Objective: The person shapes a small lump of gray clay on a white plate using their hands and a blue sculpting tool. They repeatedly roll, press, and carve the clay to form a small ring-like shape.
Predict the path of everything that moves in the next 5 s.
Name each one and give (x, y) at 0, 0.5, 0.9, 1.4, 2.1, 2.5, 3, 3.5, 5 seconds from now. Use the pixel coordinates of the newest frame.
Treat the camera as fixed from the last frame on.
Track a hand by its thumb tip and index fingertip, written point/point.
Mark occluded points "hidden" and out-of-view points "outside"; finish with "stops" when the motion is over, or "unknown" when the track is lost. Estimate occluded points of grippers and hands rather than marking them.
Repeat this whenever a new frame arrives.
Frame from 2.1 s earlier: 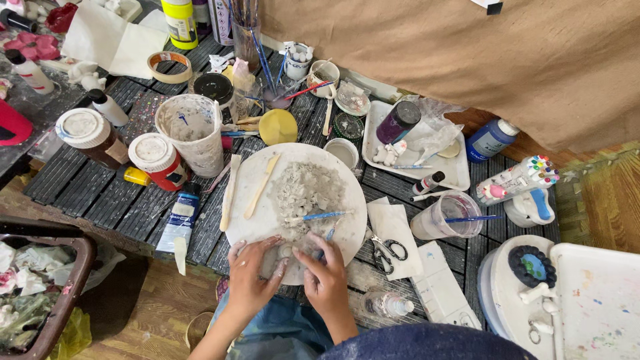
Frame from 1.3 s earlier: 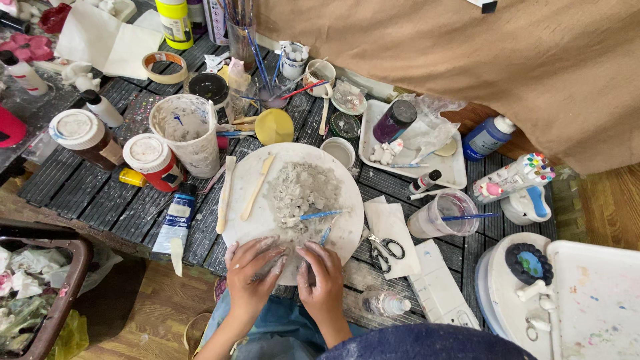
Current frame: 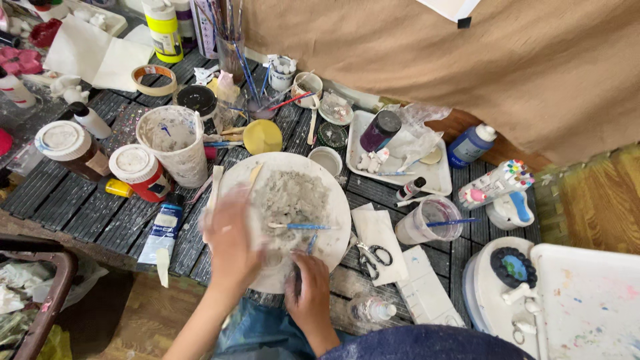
small gray clay lump: (275, 259) (274, 259) (273, 259) (277, 260) (279, 255) (278, 257) (276, 260) (279, 262) (302, 261)
left hand: (271, 233)/(246, 193) (272, 280)/(264, 250) (271, 278)/(247, 247) (272, 275)/(265, 241) (284, 267)/(270, 234) (269, 280)/(259, 245) (275, 289)/(262, 254) (267, 285)/(262, 258) (263, 279)/(267, 267)
right hand: (292, 272)/(294, 253) (290, 273)/(285, 250) (302, 274)/(297, 263) (306, 270)/(301, 257) (303, 269)/(299, 258) (300, 271)/(294, 255) (298, 275)/(288, 264) (301, 272)/(299, 248) (291, 268)/(307, 248)

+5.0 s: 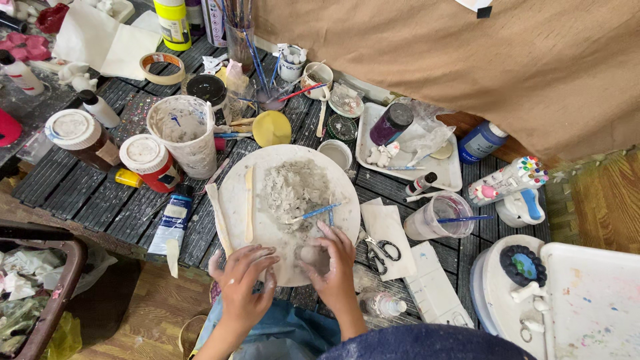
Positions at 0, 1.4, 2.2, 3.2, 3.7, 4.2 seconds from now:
left hand: (270, 273)/(275, 261) (303, 276)/(297, 246) (306, 265)/(298, 237) (302, 279)/(295, 238) (294, 286)/(287, 247) (289, 288)/(289, 264)
right hand: (298, 262)/(314, 242) (324, 256)/(321, 239) (326, 257)/(319, 241) (323, 257)/(318, 242) (322, 258)/(317, 244) (315, 284)/(313, 260)

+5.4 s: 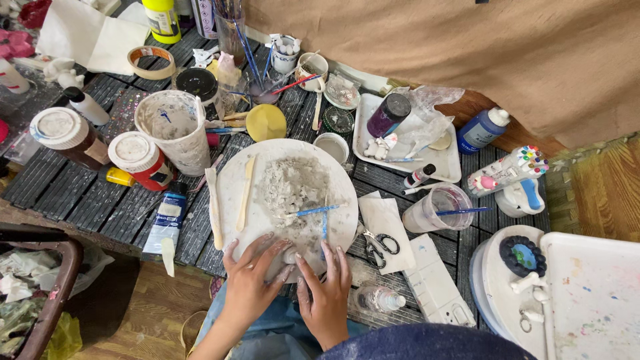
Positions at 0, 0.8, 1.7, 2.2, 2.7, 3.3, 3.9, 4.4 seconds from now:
left hand: (287, 273)/(282, 242) (290, 274)/(294, 251) (294, 269)/(288, 238) (294, 271)/(290, 240) (297, 266)/(292, 240) (305, 267)/(300, 240) (303, 266)/(302, 247) (288, 270)/(291, 234)
right hand: (302, 280)/(298, 255) (309, 267)/(319, 243) (306, 275)/(306, 253) (300, 277)/(300, 253) (300, 284)/(299, 261) (314, 273)/(327, 250) (312, 273)/(322, 252) (313, 273)/(322, 253)

